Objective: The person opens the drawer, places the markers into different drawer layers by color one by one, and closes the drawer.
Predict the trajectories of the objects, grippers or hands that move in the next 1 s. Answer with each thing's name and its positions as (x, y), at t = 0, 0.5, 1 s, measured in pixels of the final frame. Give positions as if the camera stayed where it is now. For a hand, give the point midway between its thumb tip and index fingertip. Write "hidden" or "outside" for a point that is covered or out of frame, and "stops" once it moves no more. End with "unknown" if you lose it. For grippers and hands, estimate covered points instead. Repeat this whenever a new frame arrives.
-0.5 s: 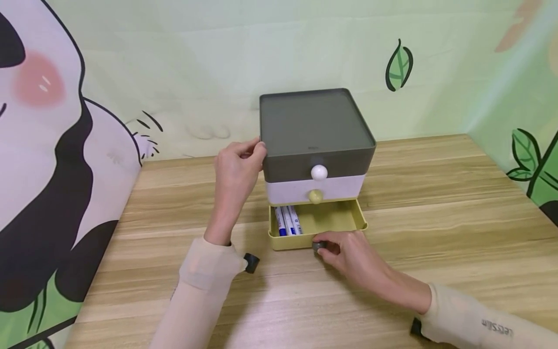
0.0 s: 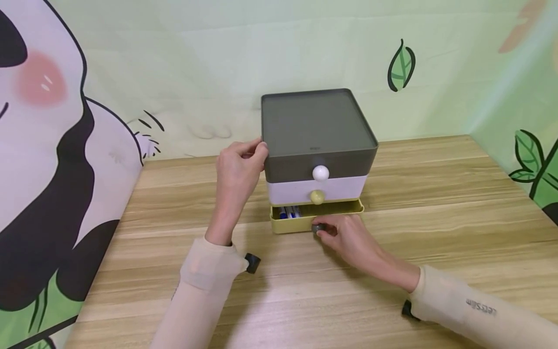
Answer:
yellow plastic drawer with gray knob: (314, 219) (310, 213) (308, 209)
right hand: (310, 225) (308, 215) (307, 212)

